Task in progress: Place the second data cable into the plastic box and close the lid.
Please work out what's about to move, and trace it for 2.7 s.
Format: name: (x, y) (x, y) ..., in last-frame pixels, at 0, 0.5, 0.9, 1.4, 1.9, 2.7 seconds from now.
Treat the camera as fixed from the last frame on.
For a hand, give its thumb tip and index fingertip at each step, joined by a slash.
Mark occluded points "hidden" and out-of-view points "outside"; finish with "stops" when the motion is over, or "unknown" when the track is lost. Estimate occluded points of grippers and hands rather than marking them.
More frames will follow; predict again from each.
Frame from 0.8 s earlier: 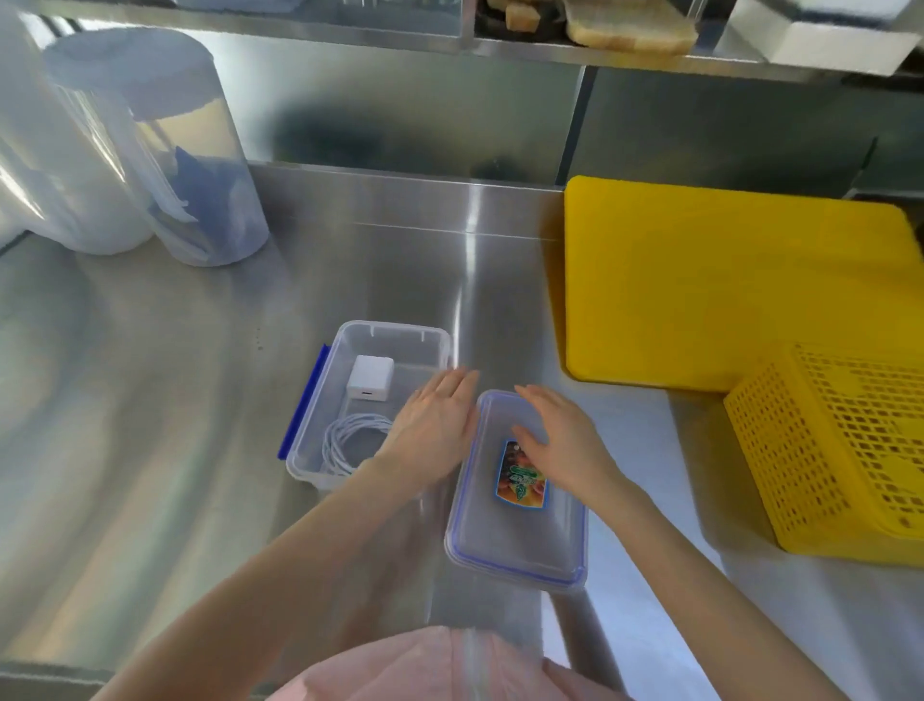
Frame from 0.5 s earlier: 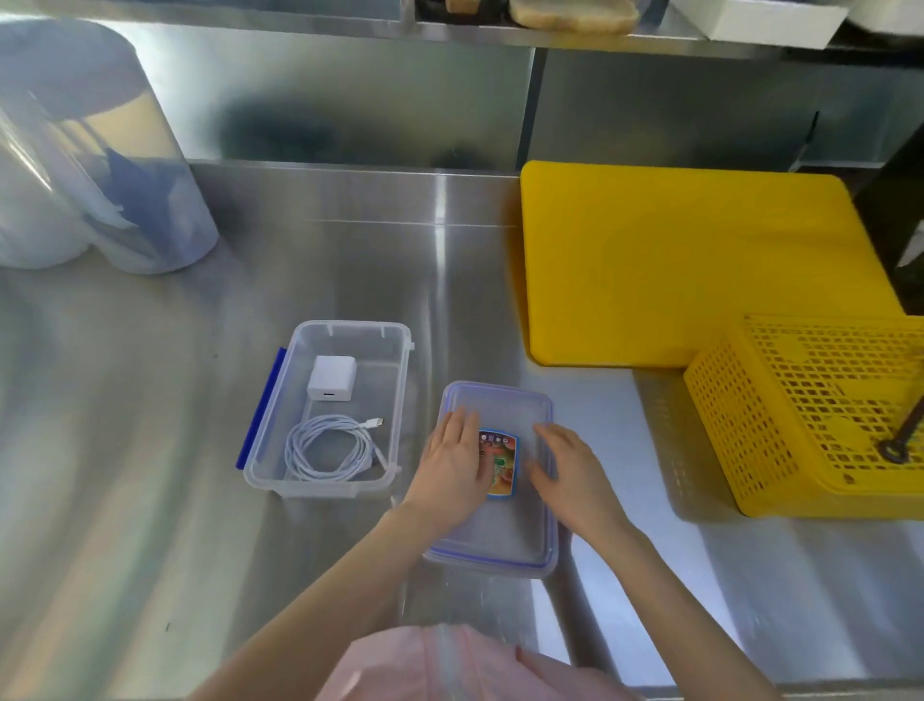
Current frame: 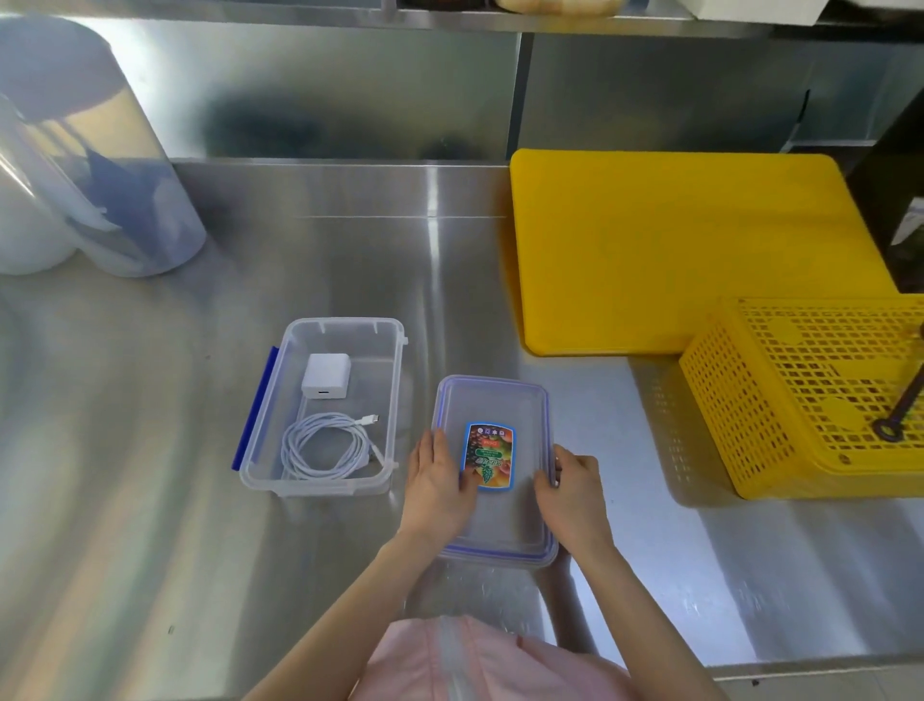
clear plastic lid with blue rim and colorful sticker: (492, 468) (503, 456) (467, 418) (346, 394) (326, 390) (342, 395)
left hand: (465, 464)/(435, 422) (457, 460)/(455, 407) (411, 409)/(409, 356) (273, 400)/(279, 358) (254, 401)/(264, 359) (284, 408)/(264, 375)
right hand: (539, 464)/(540, 447) (551, 464)/(550, 440) (525, 422)/(523, 390) (396, 392)/(394, 362) (375, 397)/(374, 366) (392, 396)/(397, 365)

